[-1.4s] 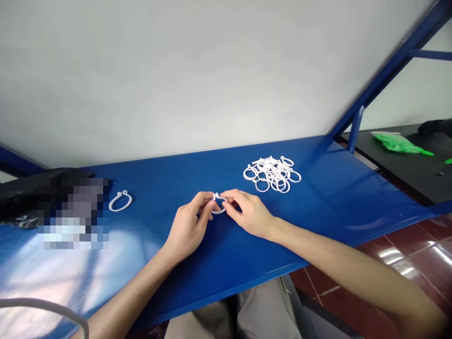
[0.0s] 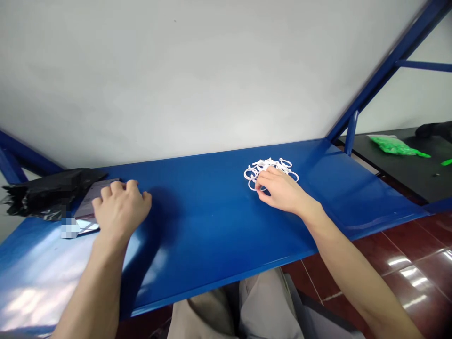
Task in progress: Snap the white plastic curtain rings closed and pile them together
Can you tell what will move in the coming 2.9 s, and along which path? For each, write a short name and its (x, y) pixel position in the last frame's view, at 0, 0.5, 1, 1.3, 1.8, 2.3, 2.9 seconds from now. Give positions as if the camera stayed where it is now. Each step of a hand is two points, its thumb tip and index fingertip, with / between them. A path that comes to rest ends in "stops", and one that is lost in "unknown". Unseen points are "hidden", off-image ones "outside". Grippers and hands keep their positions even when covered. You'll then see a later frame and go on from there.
white plastic curtain ring: (154, 193) (168, 190) (184, 196) (218, 204) (221, 207) (262, 175) hidden
left hand: (146, 191)/(137, 185) (169, 191)/(171, 184) (180, 192)/(178, 194) (211, 199)/(207, 204) (219, 205)/(223, 204) (207, 196)/(206, 186) (200, 196)/(199, 189)
right hand: (260, 188)/(258, 192) (257, 186)/(260, 185) (246, 185)/(249, 185) (224, 205)/(224, 198) (226, 205)/(226, 210) (253, 173)/(250, 175) (257, 169)/(255, 171)

